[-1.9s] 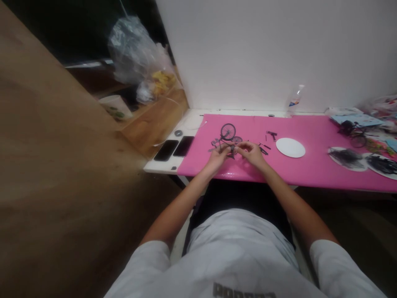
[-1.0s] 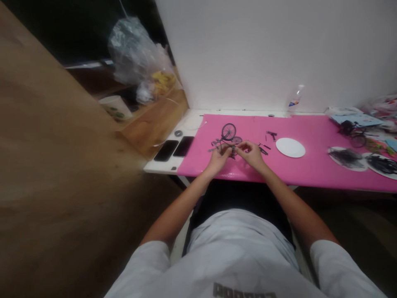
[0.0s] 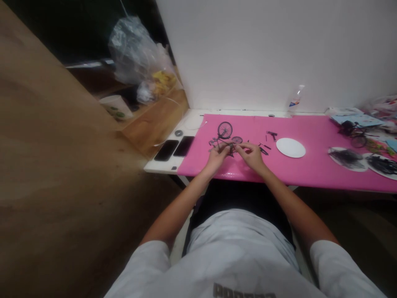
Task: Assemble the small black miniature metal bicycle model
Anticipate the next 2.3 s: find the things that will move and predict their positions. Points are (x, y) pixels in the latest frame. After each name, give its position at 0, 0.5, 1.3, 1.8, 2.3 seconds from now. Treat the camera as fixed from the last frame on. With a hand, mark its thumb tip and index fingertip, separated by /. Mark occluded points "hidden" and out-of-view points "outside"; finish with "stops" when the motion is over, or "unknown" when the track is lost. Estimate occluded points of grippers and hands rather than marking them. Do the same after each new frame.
right hand: (236, 146)/(233, 147) (236, 145)/(233, 147) (235, 147)/(232, 147) (235, 146)/(233, 149) (254, 138)/(251, 138)

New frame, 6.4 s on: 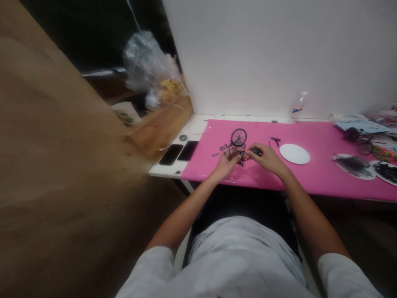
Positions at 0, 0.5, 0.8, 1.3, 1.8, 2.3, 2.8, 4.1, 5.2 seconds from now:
small black bicycle rack piece: (257, 151) (256, 153) (254, 153) (253, 155) (255, 153) (245, 160) (242, 159) (242, 160) (243, 155)

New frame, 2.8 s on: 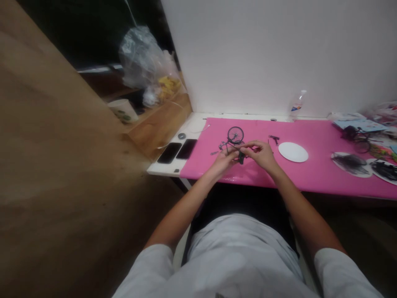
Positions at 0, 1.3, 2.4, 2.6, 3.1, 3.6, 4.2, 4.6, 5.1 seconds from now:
small black bicycle rack piece: (241, 157) (241, 158) (241, 153) (241, 154) (242, 154) (242, 154) (241, 154) (239, 155) (234, 152)
right hand: (239, 148)/(240, 147) (238, 150)/(240, 150) (240, 149)/(241, 150) (240, 150)/(241, 151) (240, 148)/(242, 152) (240, 148)/(241, 151) (240, 148)/(241, 151) (238, 149)/(240, 152) (241, 156)/(241, 159)

